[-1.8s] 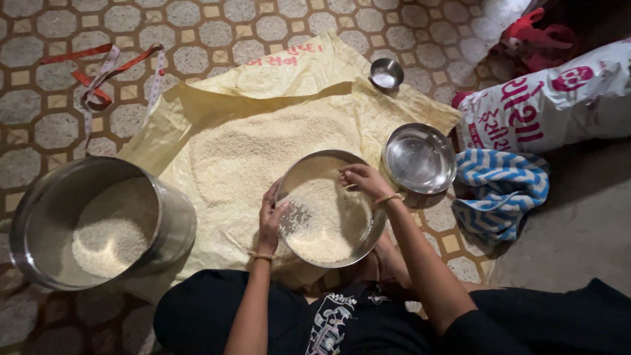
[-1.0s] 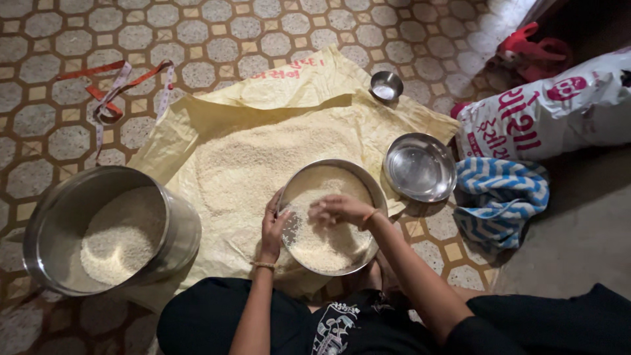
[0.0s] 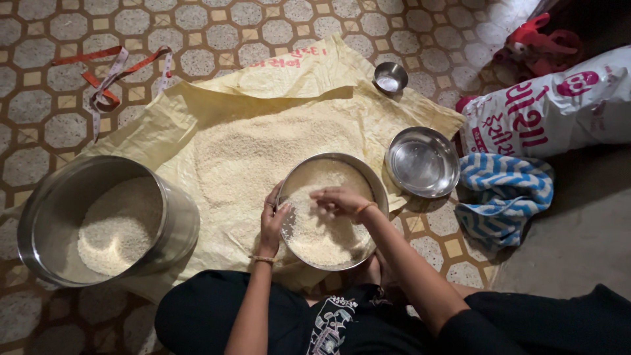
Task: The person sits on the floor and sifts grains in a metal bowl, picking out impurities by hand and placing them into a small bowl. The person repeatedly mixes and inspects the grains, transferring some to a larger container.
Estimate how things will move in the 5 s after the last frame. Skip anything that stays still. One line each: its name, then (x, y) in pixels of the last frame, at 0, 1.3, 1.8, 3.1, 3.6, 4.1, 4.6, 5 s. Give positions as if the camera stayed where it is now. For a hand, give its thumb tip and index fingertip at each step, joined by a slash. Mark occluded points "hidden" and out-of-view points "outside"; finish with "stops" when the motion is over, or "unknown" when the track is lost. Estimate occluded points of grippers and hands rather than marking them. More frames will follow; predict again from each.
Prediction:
round metal sieve with grains: (332, 211) (335, 213) (333, 214) (336, 211) (336, 215) (307, 188) (294, 182) (291, 189)
left hand: (287, 206)/(281, 182) (288, 208)/(283, 185) (289, 208)/(283, 185) (289, 205)/(284, 183) (289, 211)/(282, 189) (253, 208)/(259, 198) (250, 204)/(258, 195) (246, 201)/(245, 194)
right hand: (318, 193)/(312, 197) (316, 170)/(313, 177) (337, 175)/(333, 178) (307, 193)/(311, 189) (415, 151)/(425, 146) (382, 155)/(378, 152) (356, 167)/(350, 163) (355, 171)/(344, 173)

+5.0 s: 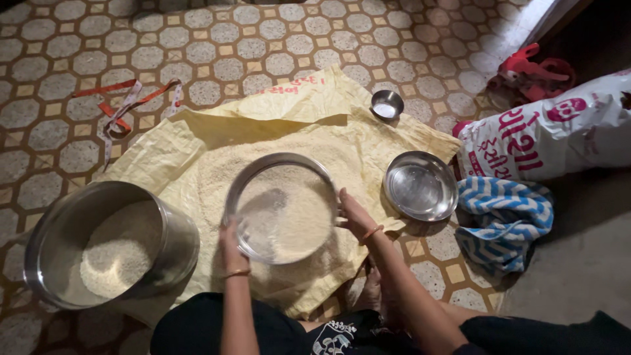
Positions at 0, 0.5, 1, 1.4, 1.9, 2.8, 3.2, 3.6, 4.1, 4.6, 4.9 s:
round metal sieve with grains: (282, 208) (314, 221) (313, 238) (322, 236) stops
left hand: (237, 219)/(237, 213) (268, 224)/(262, 209) (269, 225)/(267, 210) (278, 224)/(275, 209) (280, 224)/(277, 209) (279, 225)/(276, 210) (279, 223)/(278, 209) (283, 227)/(278, 207) (272, 225)/(280, 206) stops
right hand: (343, 192)/(334, 193) (351, 203)/(354, 208) (352, 180)/(356, 178) (294, 233)/(298, 211) (323, 221)/(321, 219) (311, 221)/(311, 226) (367, 188)/(367, 184) (390, 176)/(389, 170) (282, 241)/(280, 230) (320, 212)/(323, 206) (296, 240)/(296, 223)

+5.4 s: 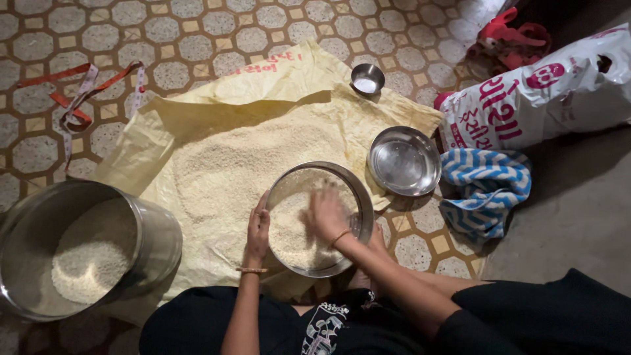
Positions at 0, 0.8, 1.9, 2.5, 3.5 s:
left hand: (265, 209)/(267, 191) (260, 215)/(263, 196) (265, 215)/(266, 198) (266, 213)/(265, 198) (277, 227)/(269, 193)
right hand: (302, 211)/(312, 190) (273, 236)/(268, 226) (329, 183)/(331, 180) (284, 253)/(282, 253) (319, 188)/(315, 182)

